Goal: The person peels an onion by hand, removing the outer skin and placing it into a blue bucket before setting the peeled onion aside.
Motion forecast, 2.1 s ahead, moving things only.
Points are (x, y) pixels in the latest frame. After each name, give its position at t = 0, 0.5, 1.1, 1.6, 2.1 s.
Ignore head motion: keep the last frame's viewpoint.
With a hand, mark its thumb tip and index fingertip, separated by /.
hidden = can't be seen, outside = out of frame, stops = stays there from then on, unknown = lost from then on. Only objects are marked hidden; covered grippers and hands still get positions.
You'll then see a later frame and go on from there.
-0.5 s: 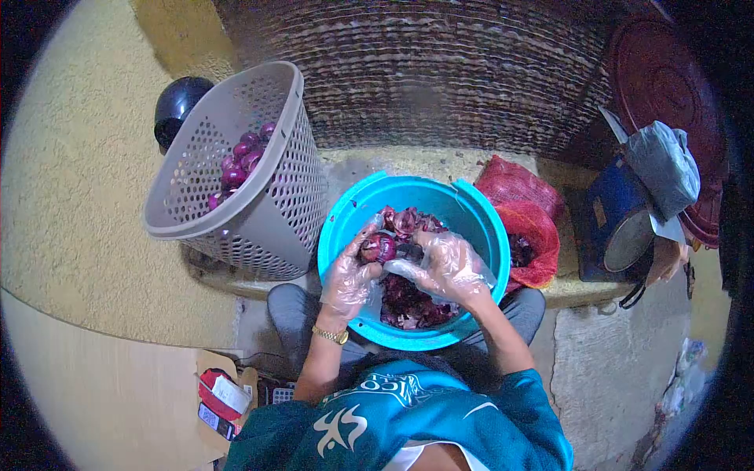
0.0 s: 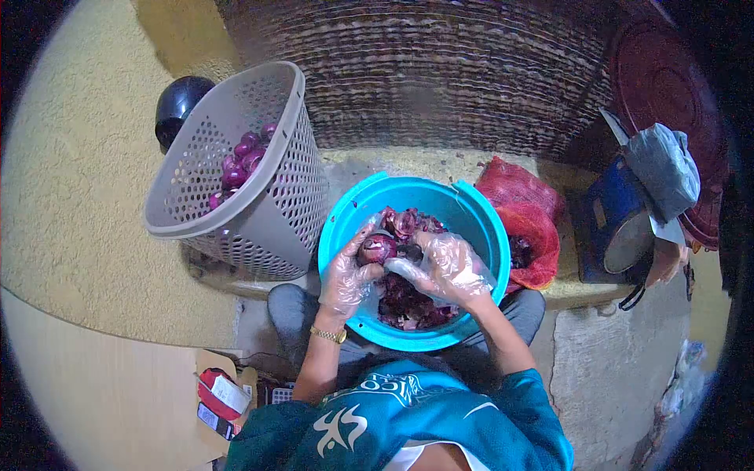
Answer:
red onion: (377, 248) (376, 251) (384, 255) (390, 270) (391, 275)
left hand: (386, 271)/(372, 225) (387, 274)/(374, 225) (389, 274)/(381, 230) (369, 257)/(392, 249) (377, 256)/(402, 254)
right hand: (395, 265)/(412, 243) (397, 266)/(413, 251) (404, 273)/(407, 269) (408, 290)/(428, 251) (408, 290)/(428, 261)

